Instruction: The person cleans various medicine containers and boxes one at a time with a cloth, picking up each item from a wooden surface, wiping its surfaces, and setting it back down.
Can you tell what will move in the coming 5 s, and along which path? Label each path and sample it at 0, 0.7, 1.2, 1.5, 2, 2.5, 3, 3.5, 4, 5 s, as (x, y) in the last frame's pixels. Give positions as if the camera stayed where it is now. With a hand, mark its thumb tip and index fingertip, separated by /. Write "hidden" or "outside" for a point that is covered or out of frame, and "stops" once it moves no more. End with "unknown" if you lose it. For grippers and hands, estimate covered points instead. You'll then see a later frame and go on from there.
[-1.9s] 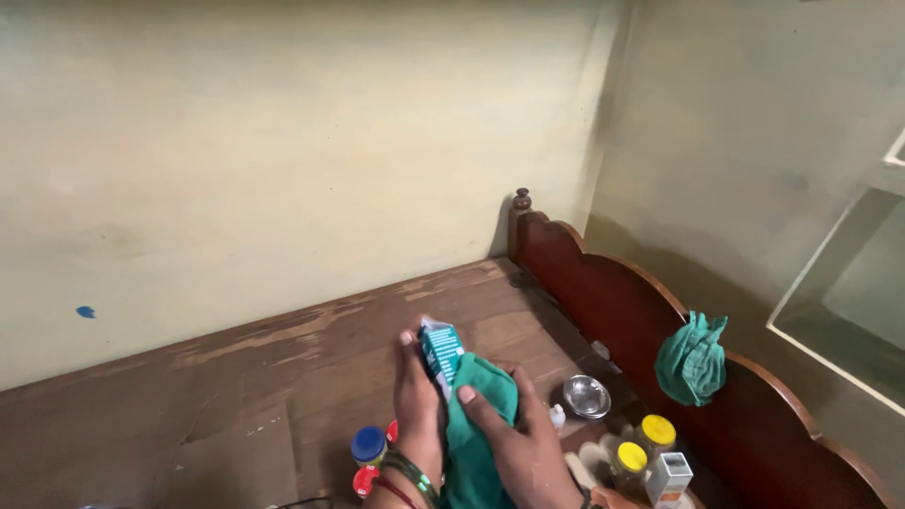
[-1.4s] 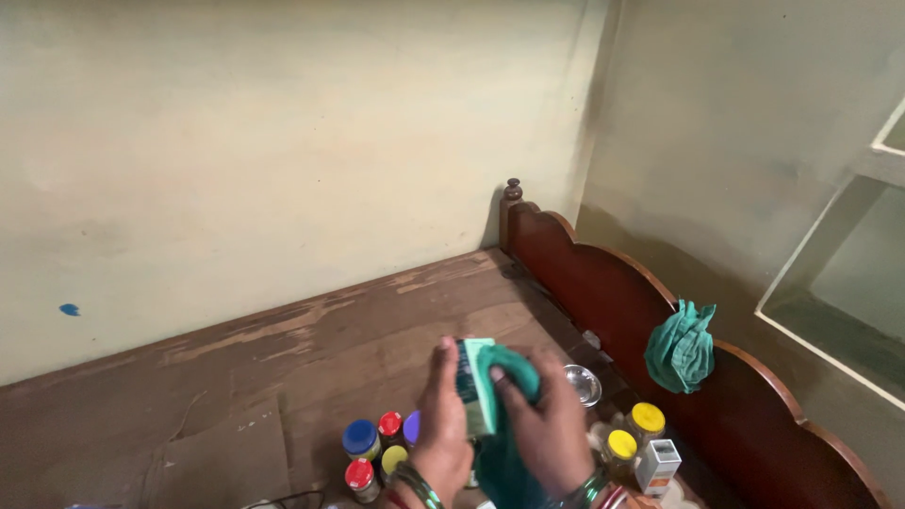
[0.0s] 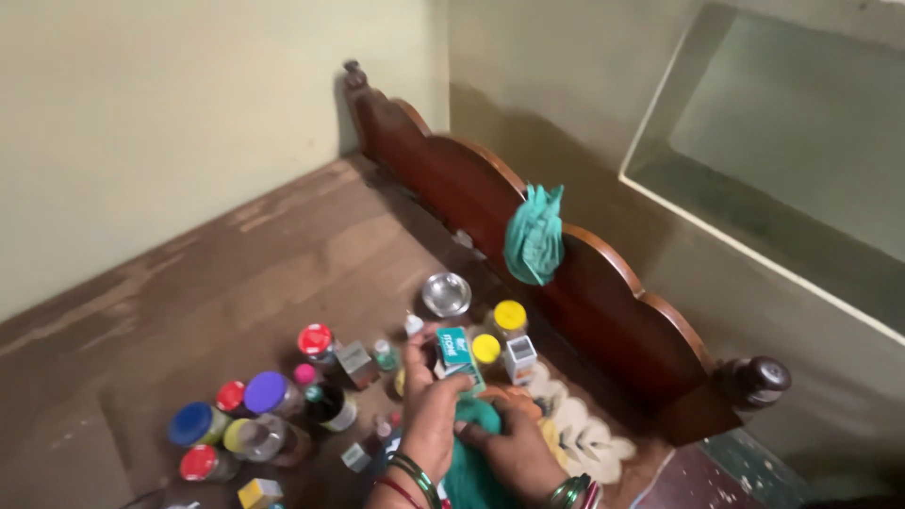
green cleaning cloth: (474, 450) (539, 423) (504, 409) (436, 382) (408, 383) (402, 357) (371, 380) (255, 316) (41, 328) (102, 344)
small teal medicine box: (457, 356) (508, 358) (492, 354) (492, 354) (492, 354) (492, 354) (492, 354) hidden hidden hidden
silver and orange Lactomed box: (356, 365) (356, 365) (356, 365) (356, 365) (356, 365) (369, 322) (318, 302) (135, 301) (100, 309) (92, 316)
left hand: (465, 374)/(438, 325) (520, 371)/(500, 348) (483, 385)/(461, 361) (414, 366)/(392, 349) (365, 352)/(351, 320) (369, 332)/(344, 297) (324, 322)/(262, 286) (151, 326)/(59, 274) (76, 310)/(35, 273) (88, 321)/(38, 272)
right hand: (459, 430)/(469, 408) (525, 398)/(526, 392) (499, 414)/(505, 395) (429, 391)/(431, 372) (400, 383)/(407, 370) (391, 344)/(401, 328) (342, 352)/(352, 293) (219, 256)/(274, 208) outside (11, 316)/(36, 270)

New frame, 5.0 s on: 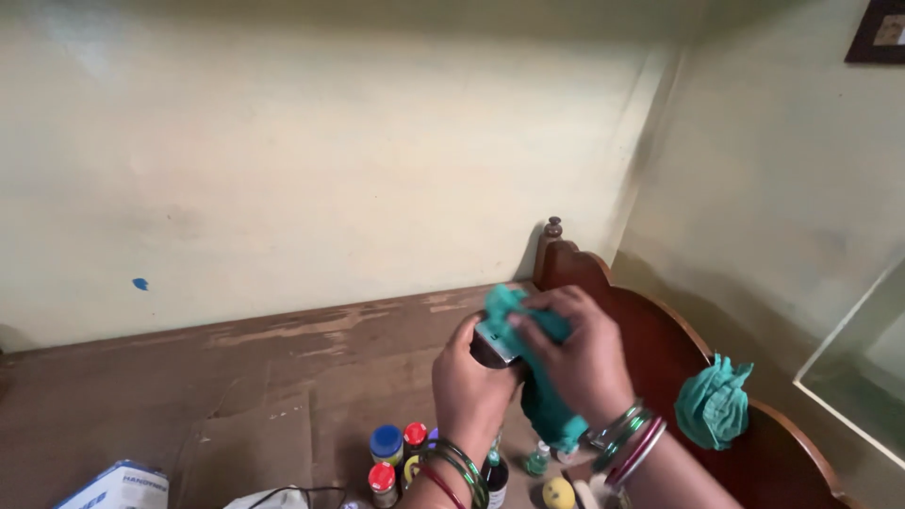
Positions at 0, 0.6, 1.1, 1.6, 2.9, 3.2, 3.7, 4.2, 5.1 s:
green cleaning cloth: (537, 361) (513, 330) (521, 377) (518, 388) (530, 361) (537, 356) (516, 394) (551, 372) (509, 364)
silver and orange Lactomed box: (493, 345) (507, 376) (479, 345) (468, 324) (508, 367) (517, 368) (481, 320) (470, 327) (477, 335)
left hand: (524, 346)/(498, 314) (469, 305)/(489, 310) (430, 297)/(451, 300) (408, 270)/(453, 277) (481, 315)/(502, 311) (489, 317)/(506, 312) (431, 285)/(472, 273) (436, 290)/(458, 288) (458, 304)/(476, 304)
right hand: (507, 331)/(517, 313) (495, 316)/(510, 290) (501, 343)/(507, 339) (515, 342)/(523, 335) (503, 303)/(518, 296) (533, 294)/(543, 296) (537, 317)/(548, 315) (517, 342)/(522, 330) (512, 324)/(514, 296)

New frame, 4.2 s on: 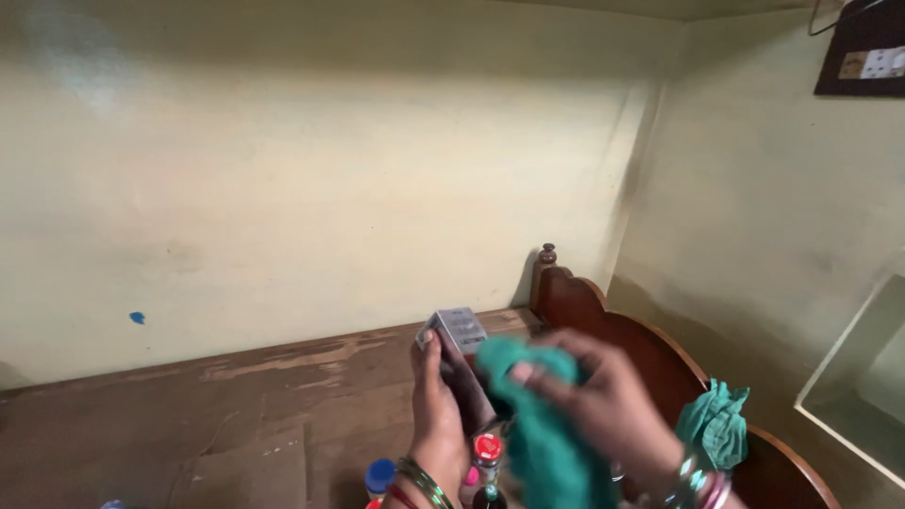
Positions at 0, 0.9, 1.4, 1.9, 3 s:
green cleaning cloth: (544, 417) (502, 408) (500, 434) (512, 412) (521, 416)
silver and orange Lactomed box: (462, 368) (470, 376) (468, 370) (476, 351) (468, 400)
left hand: (427, 330)/(449, 327) (450, 344)/(469, 342) (422, 332)/(465, 322) (465, 334)/(464, 321) (428, 372)/(465, 358)
right hand: (509, 387)/(514, 372) (504, 365)/(506, 336) (529, 371)/(535, 362) (497, 381)/(521, 352) (518, 415)/(516, 390)

